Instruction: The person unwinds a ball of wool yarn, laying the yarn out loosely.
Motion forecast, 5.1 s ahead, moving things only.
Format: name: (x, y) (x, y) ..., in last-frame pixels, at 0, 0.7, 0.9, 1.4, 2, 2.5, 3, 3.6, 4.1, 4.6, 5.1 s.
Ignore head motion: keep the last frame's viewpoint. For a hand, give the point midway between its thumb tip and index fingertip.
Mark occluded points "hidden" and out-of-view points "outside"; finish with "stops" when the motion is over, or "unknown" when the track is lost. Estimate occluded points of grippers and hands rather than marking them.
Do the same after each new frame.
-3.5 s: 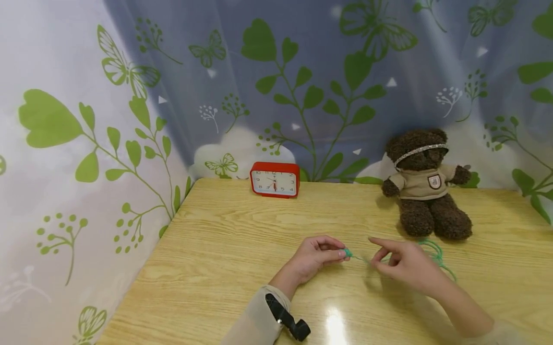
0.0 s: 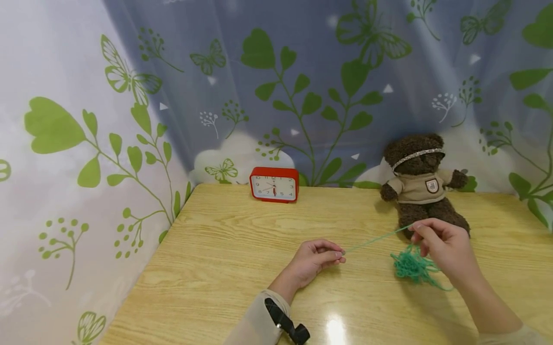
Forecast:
right hand: (404, 225) (430, 213) (426, 215) (386, 234) (349, 254) (351, 258) (360, 256) (362, 253) (364, 252) (369, 248) (375, 243)

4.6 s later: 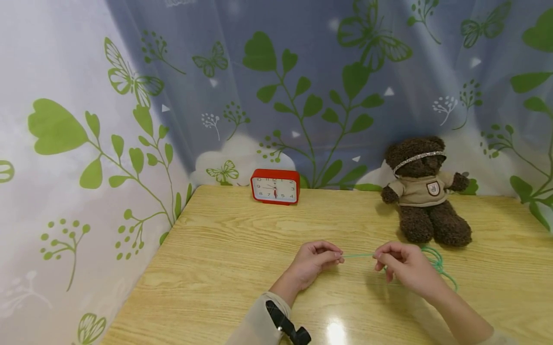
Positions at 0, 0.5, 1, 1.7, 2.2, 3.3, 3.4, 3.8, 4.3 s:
right hand: (370, 250) (376, 246) (377, 246) (387, 238) (395, 235) (407, 230) (409, 229) (409, 235) (394, 254)

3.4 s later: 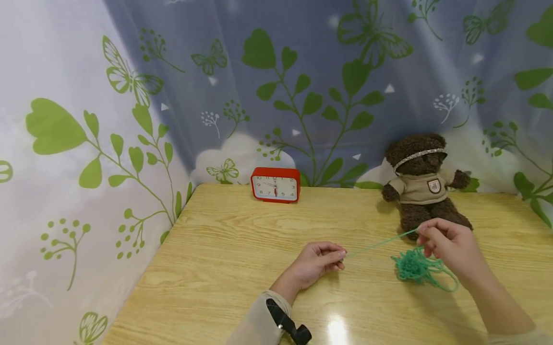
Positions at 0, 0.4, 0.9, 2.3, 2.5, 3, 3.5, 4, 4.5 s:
right hand: (410, 227) (410, 233) (394, 252) (365, 252) (371, 249) (384, 240) (394, 234) (411, 225) (423, 219)

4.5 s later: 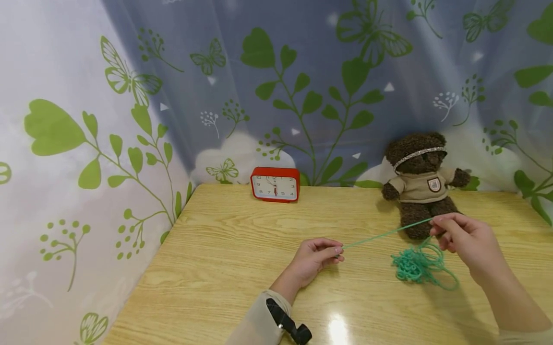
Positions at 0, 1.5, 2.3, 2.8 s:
green wool yarn: (343, 247) (351, 260) (347, 255) (345, 253)
right hand: (423, 218) (352, 260) (373, 249) (387, 239)

